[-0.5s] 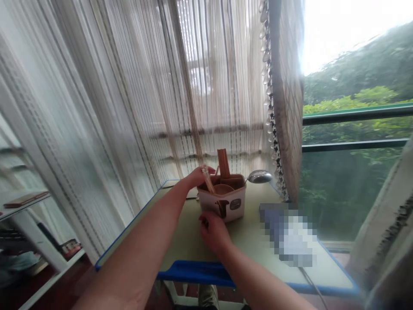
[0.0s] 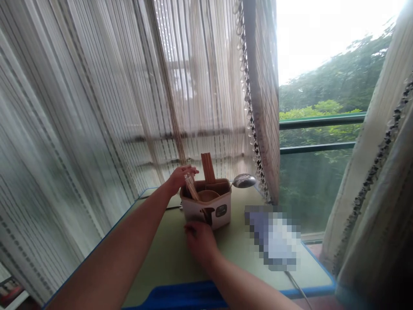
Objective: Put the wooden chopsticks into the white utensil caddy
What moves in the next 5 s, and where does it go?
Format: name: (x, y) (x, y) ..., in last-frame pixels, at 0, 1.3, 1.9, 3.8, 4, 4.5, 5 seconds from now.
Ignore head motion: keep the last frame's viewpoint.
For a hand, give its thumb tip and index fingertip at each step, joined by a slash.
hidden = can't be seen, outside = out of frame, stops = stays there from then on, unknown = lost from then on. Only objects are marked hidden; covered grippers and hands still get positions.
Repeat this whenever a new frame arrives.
small long-handled metal ladle: (172, 208) (172, 208) (161, 212) (122, 261) (204, 233) (287, 179) (258, 174)
left hand: (197, 170)/(196, 173) (190, 180)/(188, 174) (161, 209)/(160, 202) (135, 250)/(143, 242) (192, 223)/(193, 214) (239, 193)/(233, 188) (238, 178)/(232, 178)
right hand: (189, 231)/(182, 228) (190, 228)/(185, 230) (184, 230)/(182, 230) (186, 203)/(203, 176) (259, 191)/(256, 150) (339, 176)/(307, 125) (285, 173)/(280, 132)

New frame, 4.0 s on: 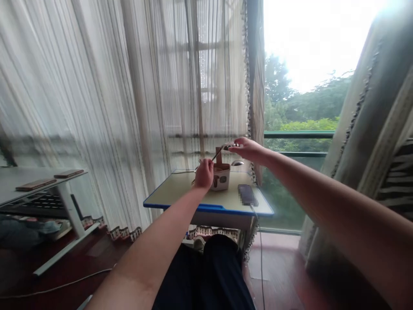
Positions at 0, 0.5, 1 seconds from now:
small long-handled metal ladle: (216, 156) (234, 147) (234, 150)
left hand: (212, 163)/(212, 162) (228, 157)/(227, 157) (231, 156)/(229, 157)
right hand: (228, 149)/(233, 142) (240, 145)/(243, 136) (239, 149)/(242, 138)

